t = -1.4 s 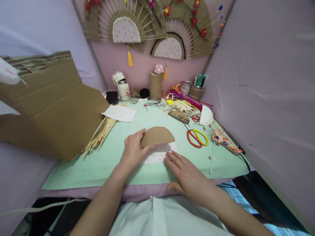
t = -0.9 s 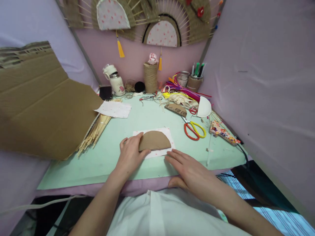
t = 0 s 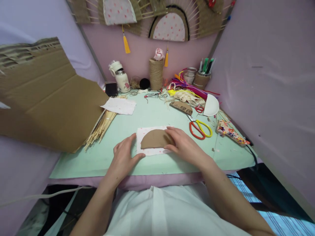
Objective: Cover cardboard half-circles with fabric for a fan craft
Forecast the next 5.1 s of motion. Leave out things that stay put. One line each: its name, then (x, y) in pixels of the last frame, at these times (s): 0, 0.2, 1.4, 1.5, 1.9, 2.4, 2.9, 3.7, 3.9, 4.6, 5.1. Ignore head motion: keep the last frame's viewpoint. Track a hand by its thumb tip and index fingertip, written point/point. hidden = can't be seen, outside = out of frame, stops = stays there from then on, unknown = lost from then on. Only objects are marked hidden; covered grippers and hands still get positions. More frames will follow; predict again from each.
brown cardboard half-circle: (157, 139) (155, 139) (159, 137) (161, 137) (162, 136) (158, 126) (144, 124) (153, 142) stops
floral hot glue gun: (230, 133) (230, 133) (230, 133) (230, 133) (230, 128) (240, 126) (232, 126) (172, 135) (170, 136) (170, 133) (179, 131)
left hand: (143, 151)/(137, 134) (142, 150)/(137, 136) (153, 143)/(153, 130) (158, 142)/(159, 131) (161, 143)/(160, 130) (160, 134)/(152, 118) (135, 120)/(147, 115) (145, 143)/(162, 127) (147, 146)/(165, 129) (149, 146)/(162, 129) (146, 146)/(162, 128)

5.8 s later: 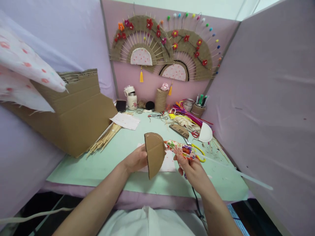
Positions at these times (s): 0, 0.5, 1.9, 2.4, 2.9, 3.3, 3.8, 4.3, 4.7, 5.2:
brown cardboard half-circle: (155, 153) (155, 153) (153, 149) (149, 144) (148, 141) (147, 140) (154, 149) (157, 155) (156, 154) (154, 148)
floral hot glue gun: (180, 149) (180, 151) (179, 157) (176, 162) (175, 166) (175, 166) (174, 156) (174, 152) (175, 153) (174, 161)
left hand: (147, 154)/(162, 143) (147, 153)/(162, 143) (146, 149)/(159, 141) (143, 144)/(154, 136) (142, 141)/(151, 134) (144, 140)/(150, 134) (150, 152)/(159, 140) (153, 158)/(161, 142) (153, 156)/(161, 142) (150, 149)/(158, 140)
right hand: (177, 154)/(176, 167) (176, 157)/(174, 162) (174, 164)/(174, 169) (171, 169)/(168, 168) (168, 174)/(164, 168) (169, 174)/(166, 172) (168, 163)/(163, 158) (169, 159)/(167, 163) (169, 160)/(165, 158) (168, 167)/(163, 163)

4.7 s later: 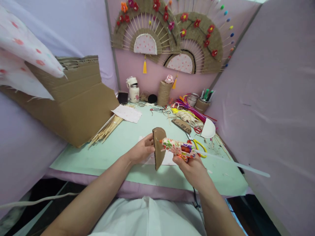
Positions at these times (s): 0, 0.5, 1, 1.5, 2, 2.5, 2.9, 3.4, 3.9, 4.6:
brown cardboard half-circle: (158, 147) (156, 141) (156, 140) (156, 140) (156, 140) (154, 139) (155, 139) (162, 140) (164, 147) (163, 148)
floral hot glue gun: (178, 147) (176, 155) (175, 157) (176, 157) (176, 157) (177, 158) (183, 151) (237, 158) (236, 157) (233, 157)
left hand: (155, 149)/(163, 135) (152, 142)/(160, 133) (152, 141)/(159, 133) (152, 141)/(159, 133) (152, 141)/(160, 133) (150, 137)/(158, 132) (150, 137)/(159, 132) (162, 149)/(159, 128) (163, 154)/(163, 139) (161, 154)/(162, 140)
right hand: (172, 154)/(166, 152) (170, 160)/(165, 156) (168, 167)/(165, 158) (170, 167)/(167, 165) (168, 167)/(167, 167) (169, 166)/(167, 165) (174, 158)/(173, 154) (224, 159)/(224, 156) (232, 161)/(232, 163) (228, 163)/(231, 165)

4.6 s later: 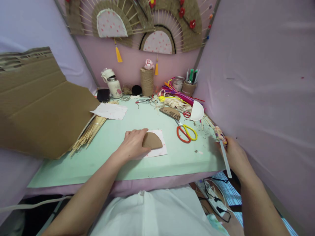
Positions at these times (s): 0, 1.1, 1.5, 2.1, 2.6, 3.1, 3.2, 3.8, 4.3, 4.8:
floral hot glue gun: (220, 135) (218, 135) (218, 136) (217, 135) (217, 136) (216, 134) (214, 133) (212, 139) stops
left hand: (149, 147)/(149, 133) (148, 150)/(148, 134) (149, 150)/(148, 134) (130, 132)/(127, 120) (156, 161)/(151, 135) (158, 167)/(153, 139) (158, 167)/(152, 140) (153, 164)/(147, 135) (153, 170)/(147, 138) (142, 140)/(140, 128)
right hand: (216, 141)/(219, 143) (215, 142)/(217, 142) (215, 142)/(217, 142) (214, 141)/(216, 142) (214, 142)/(216, 140) (215, 140)/(216, 136) (211, 138)/(214, 134) (167, 147)/(171, 124) (142, 160)/(148, 137) (151, 135)/(151, 126)

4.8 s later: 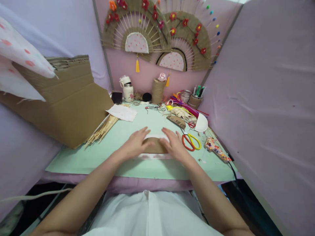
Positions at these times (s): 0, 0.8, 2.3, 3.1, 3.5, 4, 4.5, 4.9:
brown cardboard half-circle: (154, 146) (152, 138) (149, 122) (151, 123) (153, 126) (152, 129) (147, 124) (147, 124)
white fabric piece with pink dots: (154, 147) (152, 139) (149, 124) (151, 127) (153, 130) (152, 131) (148, 127) (149, 127)
left hand: (152, 142)/(150, 131) (143, 126)/(141, 127) (146, 125)/(143, 117) (155, 133)/(148, 125) (158, 138)/(150, 126) (151, 141)/(149, 125) (148, 136)/(145, 125) (151, 135)/(145, 124)
right hand: (161, 138)/(160, 130) (164, 127)/(165, 130) (160, 119)/(154, 119) (161, 119)/(158, 121) (167, 118)/(162, 122) (165, 121)/(167, 122) (154, 127)/(154, 131) (152, 128)/(154, 131)

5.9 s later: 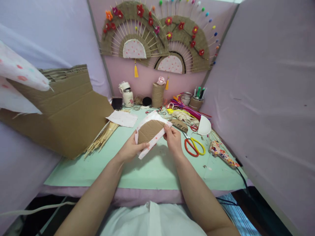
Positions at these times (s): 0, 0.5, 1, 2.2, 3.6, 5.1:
brown cardboard half-circle: (150, 131) (150, 131) (147, 129) (150, 148) stops
white fabric piece with pink dots: (151, 134) (152, 134) (148, 132) (150, 151) (149, 150) (147, 152)
left hand: (151, 143)/(147, 130) (151, 143)/(148, 131) (147, 141)/(142, 126) (142, 144)/(139, 131) (133, 164)/(132, 162) (132, 156)/(133, 156)
right hand: (166, 125)/(166, 135) (169, 123)/(167, 135) (173, 120)/(165, 127) (174, 152)/(173, 146) (170, 160)/(168, 159) (159, 152)/(158, 155)

